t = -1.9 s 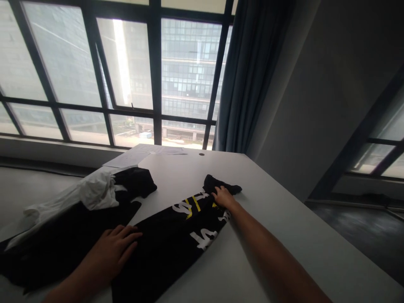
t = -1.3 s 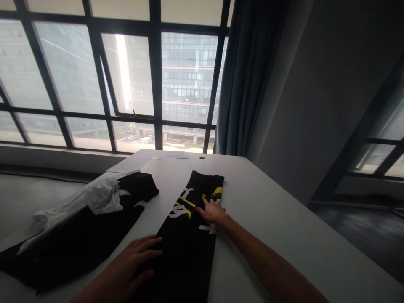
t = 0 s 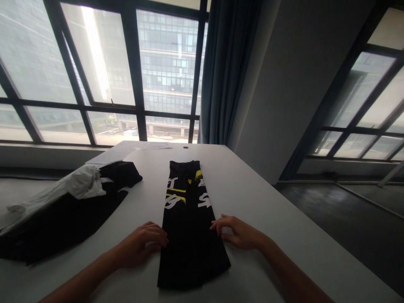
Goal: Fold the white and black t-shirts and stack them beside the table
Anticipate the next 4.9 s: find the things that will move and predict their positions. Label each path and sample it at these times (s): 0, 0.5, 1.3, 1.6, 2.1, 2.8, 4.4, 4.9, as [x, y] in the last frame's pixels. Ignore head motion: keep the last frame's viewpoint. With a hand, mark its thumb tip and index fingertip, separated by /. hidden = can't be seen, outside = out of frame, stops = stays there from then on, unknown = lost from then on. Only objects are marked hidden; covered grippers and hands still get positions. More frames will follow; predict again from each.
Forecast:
black t-shirt with white and yellow print: [189, 217] [193, 209] [191, 210] [192, 212] [194, 225] [187, 220] [184, 217] [186, 220]
left hand: [163, 246]/[167, 253] [168, 211]/[168, 205] [165, 237]/[172, 241] [164, 229]/[172, 227] [164, 239]/[170, 243] [163, 216]/[161, 213] [196, 236]/[194, 214] [175, 252]/[182, 219]
right hand: [223, 238]/[218, 240] [215, 206]/[216, 206] [221, 222]/[213, 220] [221, 220]/[212, 212] [225, 229]/[217, 233] [210, 216]/[207, 208] [190, 206]/[190, 197] [198, 204]/[205, 192]

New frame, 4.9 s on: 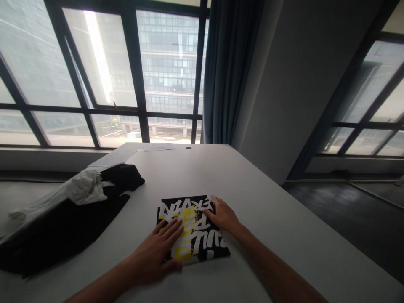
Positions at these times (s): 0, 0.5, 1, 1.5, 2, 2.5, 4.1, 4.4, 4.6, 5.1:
black t-shirt with white and yellow print: [191, 228] [181, 226] [259, 203] [283, 214] [289, 214] [317, 224] stops
white t-shirt: [73, 192] [73, 192] [73, 192] [73, 192] [73, 192] [74, 188] [198, 206] [192, 206] [177, 224] [195, 204]
left hand: [180, 264]/[186, 227] [162, 248]/[167, 221] [160, 247]/[168, 226] [161, 247]/[168, 226] [162, 247]/[168, 227] [85, 182]/[74, 182] [156, 205]/[156, 203] [144, 190]/[140, 199] [136, 203]/[133, 199] [134, 222]/[137, 218]
right hand: [203, 209]/[210, 196] [207, 207]/[204, 202] [283, 205]/[286, 203] [307, 216]/[312, 218] [266, 203]/[270, 200] [268, 201]/[271, 200] unknown

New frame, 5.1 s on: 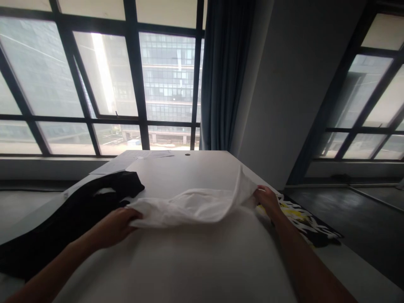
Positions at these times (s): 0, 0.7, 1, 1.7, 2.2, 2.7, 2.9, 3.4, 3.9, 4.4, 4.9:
white t-shirt: [193, 207] [187, 231] [184, 231] [175, 251] [172, 236] [179, 235] [178, 241] [186, 237] [184, 220] [185, 209] [187, 194]
left hand: [134, 224]/[137, 221] [144, 217]/[146, 219] [142, 201]/[140, 205] [109, 208]/[97, 222] [132, 168]/[132, 168] [150, 234]/[153, 216] [135, 250]/[144, 229] unknown

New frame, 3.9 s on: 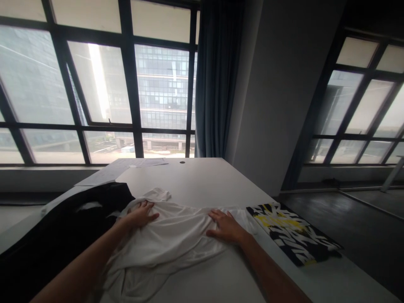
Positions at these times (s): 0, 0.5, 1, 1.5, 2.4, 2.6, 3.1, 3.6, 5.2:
white t-shirt: [177, 237] [178, 224] [181, 208] [177, 210] [181, 214] [177, 215] [176, 215] [173, 229] [174, 246]
left hand: [158, 212]/[153, 202] [154, 222]/[148, 218] [153, 205]/[153, 203] [135, 237]/[141, 238] [135, 241]/[135, 241] [136, 242]/[138, 241] [130, 239]/[127, 245] [141, 293]/[143, 286] [136, 249]/[137, 231]
right hand: [207, 231]/[208, 214] [204, 225]/[206, 222] [207, 222]/[206, 218] [235, 214]/[230, 213] [243, 213]/[238, 210] [225, 225]/[223, 223] [226, 222]/[225, 225] [225, 225]/[227, 226] [213, 206]/[218, 198]

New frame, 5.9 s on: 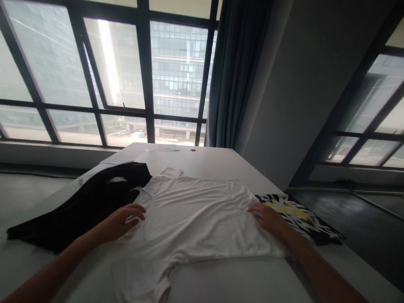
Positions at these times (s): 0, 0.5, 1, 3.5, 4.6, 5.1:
white t-shirt: [196, 223] [196, 222] [197, 220] [199, 212] [196, 215] [198, 218]
left hand: [144, 221]/[145, 223] [114, 270]/[121, 264] [135, 220]/[135, 221] [153, 188]/[150, 185] [123, 232]/[122, 225] [108, 249]/[116, 235]
right hand: [256, 217]/[246, 213] [273, 249]/[264, 237] [267, 221]/[272, 226] [262, 202]/[259, 197] [276, 221]/[274, 218] [282, 225]/[280, 224]

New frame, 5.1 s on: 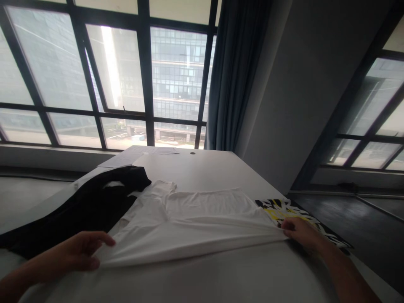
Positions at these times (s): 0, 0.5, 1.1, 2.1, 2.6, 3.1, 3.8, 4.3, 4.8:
white t-shirt: [196, 226] [190, 232] [193, 225] [195, 220] [194, 219] [197, 230] [199, 230] [199, 232] [200, 233]
left hand: [99, 260]/[108, 244] [142, 205]/[140, 210] [160, 172]/[158, 173] [128, 217]/[124, 221] [120, 224]/[123, 218] [116, 245]/[121, 237] [117, 252]/[122, 236] [132, 233]/[134, 223] [146, 221]/[140, 220]
right hand: [285, 233]/[283, 232] [242, 219]/[238, 216] [236, 219]/[235, 219] [255, 213]/[257, 218] [260, 219]/[260, 220] [267, 236]/[259, 225] [275, 228]/[267, 219] [273, 228]/[266, 223] [269, 224]/[261, 220]

